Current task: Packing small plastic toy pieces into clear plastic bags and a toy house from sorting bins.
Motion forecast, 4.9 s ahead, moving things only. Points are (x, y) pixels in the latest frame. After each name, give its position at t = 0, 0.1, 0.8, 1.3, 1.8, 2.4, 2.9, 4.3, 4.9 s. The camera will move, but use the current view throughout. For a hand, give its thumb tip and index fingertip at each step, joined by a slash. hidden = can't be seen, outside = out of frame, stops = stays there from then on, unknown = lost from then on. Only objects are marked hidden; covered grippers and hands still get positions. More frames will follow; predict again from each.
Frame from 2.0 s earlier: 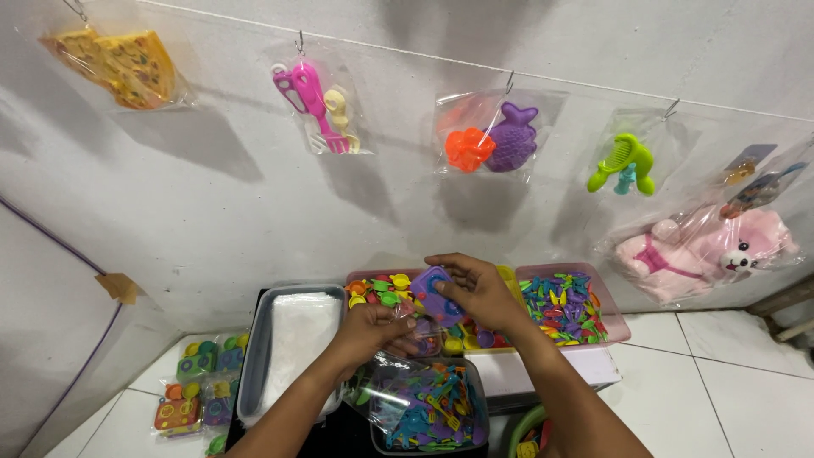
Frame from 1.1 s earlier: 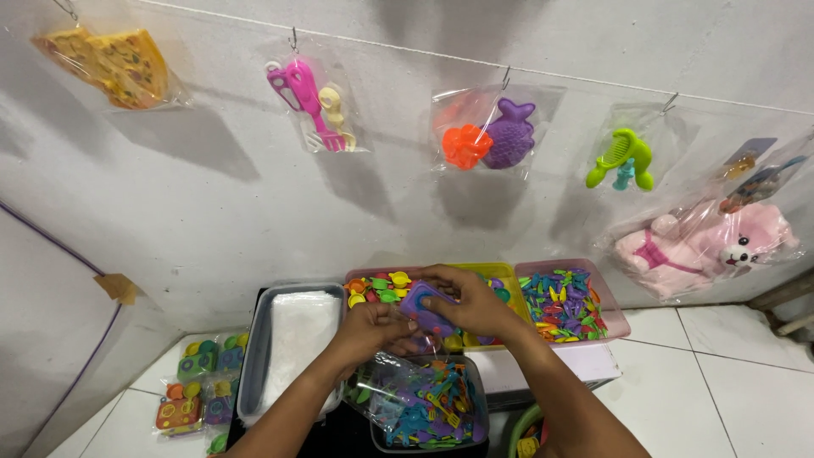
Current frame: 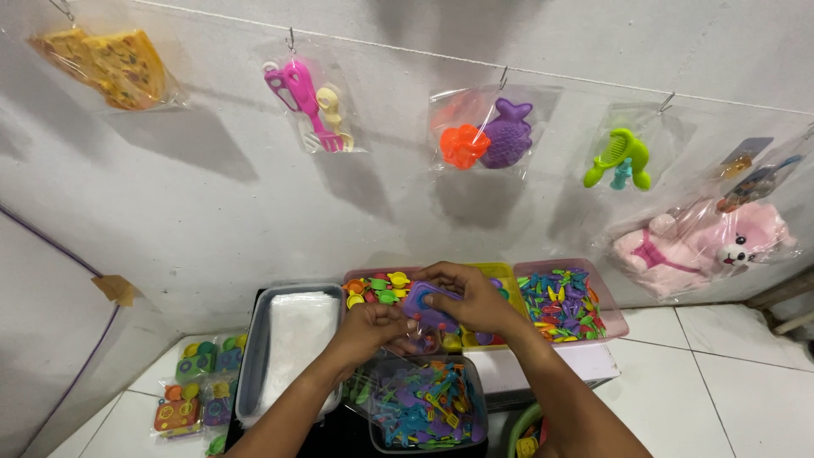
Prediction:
purple toy stove: (430, 307) (430, 307) (432, 302) (440, 290) (446, 273) (424, 299) (434, 278) (430, 295) (429, 300)
clear plastic bag: (392, 373) (392, 373) (393, 370) (397, 367) (394, 364) (395, 353) (397, 352) (404, 349) (406, 348)
right hand: (430, 301)/(417, 280) (430, 303)/(416, 280) (432, 298)/(420, 275) (444, 278)/(433, 256) (453, 265)/(452, 237) (430, 296)/(420, 270) (439, 272)/(442, 243) (436, 291)/(431, 265) (436, 297)/(432, 274)

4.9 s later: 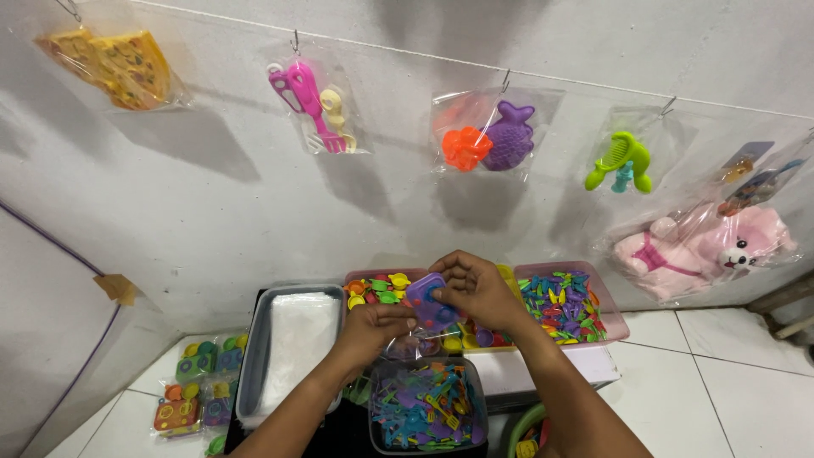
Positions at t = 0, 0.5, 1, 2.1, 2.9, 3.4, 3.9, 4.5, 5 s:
purple toy stove: (430, 302) (432, 309) (422, 296) (416, 299) (425, 298) (425, 313) (421, 349) (405, 330) (387, 313)
clear plastic bag: (407, 349) (409, 346) (410, 334) (410, 329) (417, 318) (419, 314) (417, 315) (404, 304) (395, 287)
left hand: (409, 328)/(416, 317) (414, 322)/(420, 320) (402, 309)/(409, 303) (409, 321)/(410, 301) (422, 333)/(414, 306) (423, 338)/(421, 303) (420, 329)/(420, 298) (391, 294)/(403, 286) (370, 280)/(381, 275)
right hand: (437, 298)/(433, 275) (430, 305)/(428, 280) (422, 312)/(421, 285) (432, 291)/(435, 279) (435, 284)/(443, 278) (440, 286)/(443, 273) (443, 285)/(447, 253) (431, 303)/(444, 236) (481, 374)/(484, 333)

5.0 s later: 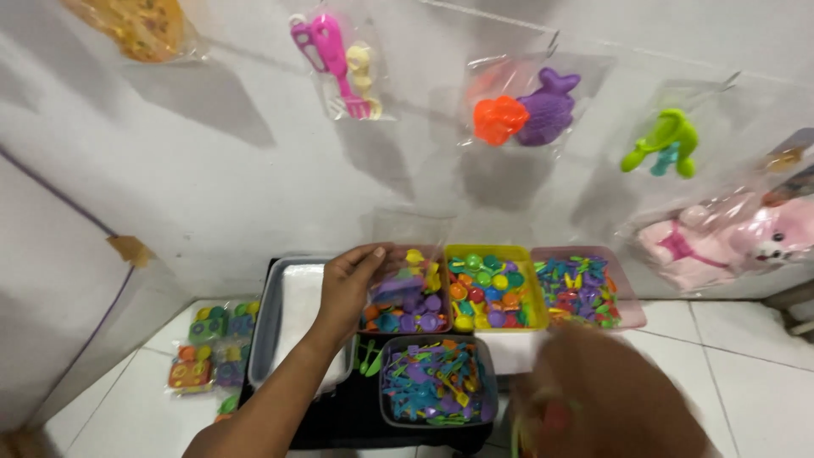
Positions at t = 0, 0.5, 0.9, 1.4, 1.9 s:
clear plastic bag: (407, 258) (394, 257) (396, 260) (386, 257) (394, 261)
left hand: (381, 251)/(392, 246) (369, 249)/(381, 243) (370, 252)/(381, 245) (359, 251)/(371, 243) (368, 253)/(378, 246)
right hand: (504, 350)/(511, 308) (609, 416)/(628, 389) (514, 251)/(507, 237) (491, 312)/(496, 307) (460, 298)/(456, 285)

